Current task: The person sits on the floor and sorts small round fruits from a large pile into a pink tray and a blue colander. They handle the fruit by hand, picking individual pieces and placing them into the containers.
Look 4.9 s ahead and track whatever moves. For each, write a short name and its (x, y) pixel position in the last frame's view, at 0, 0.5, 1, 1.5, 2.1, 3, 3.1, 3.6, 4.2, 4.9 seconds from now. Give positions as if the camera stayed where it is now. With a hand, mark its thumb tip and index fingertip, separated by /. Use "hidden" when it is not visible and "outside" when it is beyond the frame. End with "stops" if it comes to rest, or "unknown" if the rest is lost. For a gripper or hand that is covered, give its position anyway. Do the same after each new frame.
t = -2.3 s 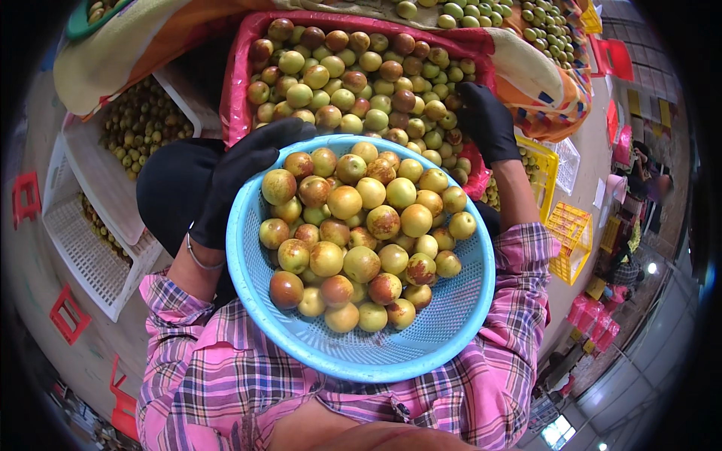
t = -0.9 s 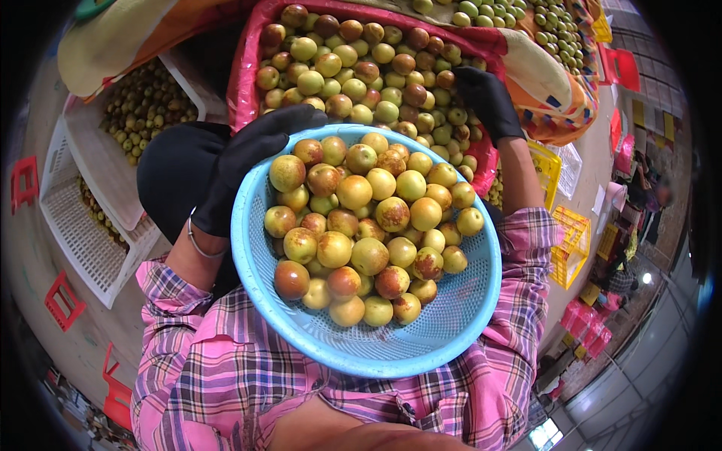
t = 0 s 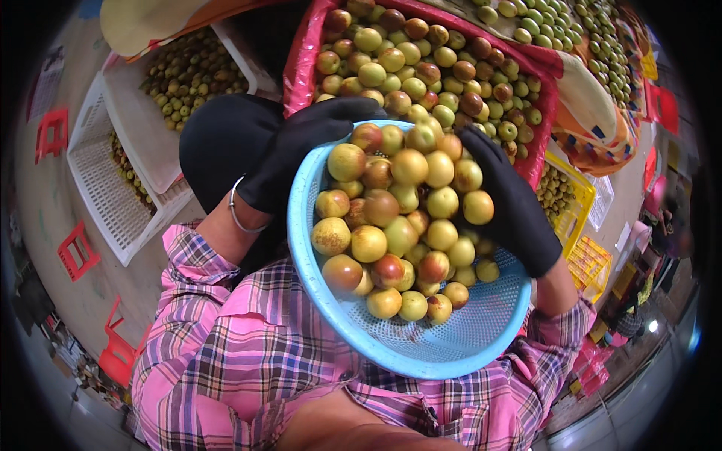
blue plastic colander: (408, 250) (412, 253) (413, 252) (412, 249) (412, 250) (412, 253) (413, 252) (410, 252) (432, 237) (397, 240)
yellow-green jujube: hidden (494, 157) (528, 109) hidden hidden hidden hidden hidden hidden hidden
left hand: (346, 129)/(381, 108) (347, 137)/(387, 109) (346, 131)/(382, 107) (339, 117)/(374, 103) (350, 120)/(384, 104) (346, 125)/(381, 113) (343, 127)/(377, 109) (344, 121)/(377, 106) (376, 123)/(396, 106) (326, 121)/(360, 100)
right hand: (454, 212)/(461, 135) (498, 124)/(479, 121) (523, 119)/(526, 98) (520, 83)/(532, 65) (500, 86)/(502, 56) (521, 107)/(535, 91) (517, 101)/(528, 85) (487, 70)/(481, 42) (466, 54)/(444, 33) (437, 134)/(407, 37)

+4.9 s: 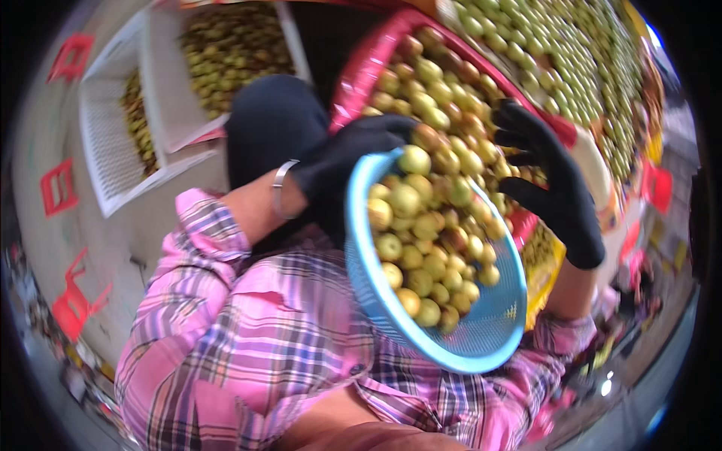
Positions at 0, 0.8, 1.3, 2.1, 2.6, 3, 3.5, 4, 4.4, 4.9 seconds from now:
blue plastic colander: (435, 262) (446, 274) (451, 273) (445, 277) stops
yellow-green jujube: hidden (530, 136) (523, 111) hidden hidden hidden hidden hidden hidden hidden
left hand: (412, 144)/(438, 137) (428, 154)/(446, 144) (436, 153)/(452, 146) (434, 151)/(453, 149) (431, 148)/(453, 149) (434, 151)/(455, 147) (437, 152)/(460, 149) (445, 155)/(465, 150) (436, 152)/(452, 143) (425, 180)/(448, 169)
right hand: (500, 188)/(508, 111) (522, 146)/(534, 122) (516, 121)/(526, 97) (484, 186)/(496, 169) (536, 158)/(547, 152) (549, 171)/(552, 161) (516, 189)/(529, 176) (534, 179)/(542, 164) (458, 203)/(459, 163) (502, 189)/(513, 159)

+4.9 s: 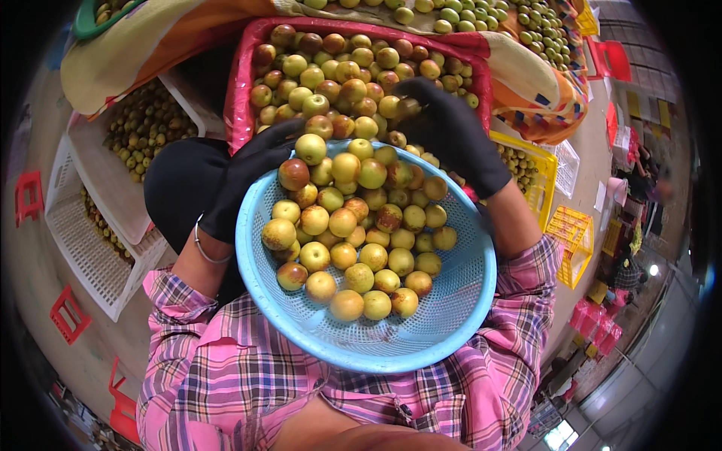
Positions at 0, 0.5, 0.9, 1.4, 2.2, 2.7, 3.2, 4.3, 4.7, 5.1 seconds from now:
blue plastic colander: (365, 256) (366, 260) (366, 262) (368, 260) (365, 258) (363, 260) (371, 269) (367, 273) stops
left hand: (294, 175)/(313, 150) (293, 166)/(314, 143) (293, 172)/(315, 152) (295, 173)/(318, 152) (291, 174)/(311, 151) (293, 158)/(317, 140) (303, 170)/(328, 162) (294, 171)/(324, 164) stops
right hand: (403, 131)/(397, 95) (462, 89)/(472, 77) (492, 83)/(490, 78) (476, 107)/(480, 91) (496, 97)/(498, 91) (434, 244)/(420, 168) (428, 251)/(425, 180) (457, 158)/(456, 138) (459, 164)/(462, 147) (449, 162)/(459, 143)

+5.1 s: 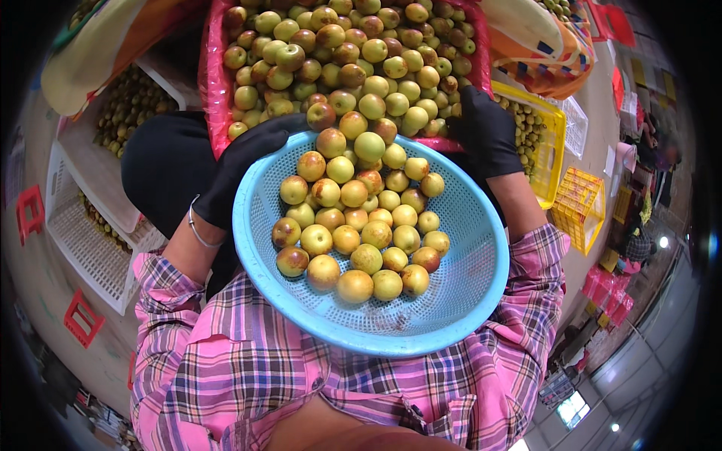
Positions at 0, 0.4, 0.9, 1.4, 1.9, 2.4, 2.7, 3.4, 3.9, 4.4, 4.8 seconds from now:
yellow jujube: hidden hidden (425, 80) (426, 86) (488, 82) (471, 93) (469, 102) hidden hidden hidden hidden
right hand: (456, 117)/(465, 96) (467, 119)/(464, 101) (422, 87)/(436, 69) (424, 86)/(427, 77) (487, 85)/(480, 64) (465, 101)/(475, 79) (466, 115)/(474, 92) (391, 71)/(400, 53) (404, 57)/(415, 37) (431, 53)/(440, 40) (403, 85)/(414, 63)

